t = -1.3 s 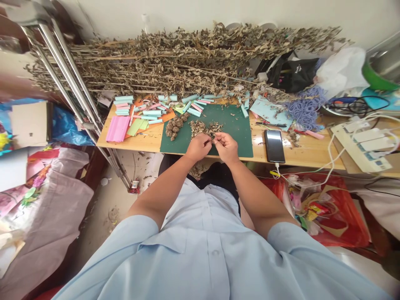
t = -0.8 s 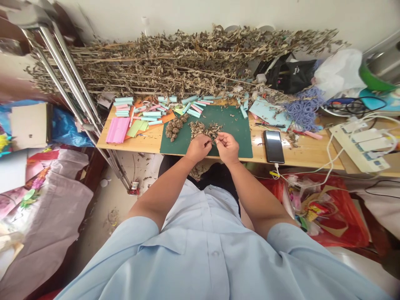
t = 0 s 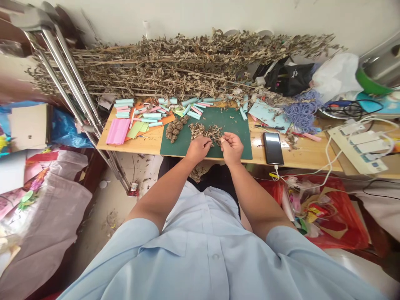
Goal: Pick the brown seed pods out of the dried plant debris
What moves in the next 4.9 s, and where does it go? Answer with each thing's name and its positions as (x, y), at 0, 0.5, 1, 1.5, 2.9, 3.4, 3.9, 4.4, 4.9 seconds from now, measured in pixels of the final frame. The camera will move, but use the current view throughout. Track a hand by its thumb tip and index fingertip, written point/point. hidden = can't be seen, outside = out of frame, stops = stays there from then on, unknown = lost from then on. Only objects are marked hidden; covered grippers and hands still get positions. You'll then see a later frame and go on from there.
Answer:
thin dried plant stem: (222, 139) (216, 155) (218, 152) hidden hidden hidden hidden hidden hidden
right hand: (222, 138)/(225, 134) (217, 155)/(217, 152) (220, 153)/(217, 151) (216, 130)/(212, 123) (221, 130)/(216, 124) (221, 147)/(222, 131) (220, 142)/(220, 136) (211, 145)/(211, 129) (220, 138)/(215, 136)

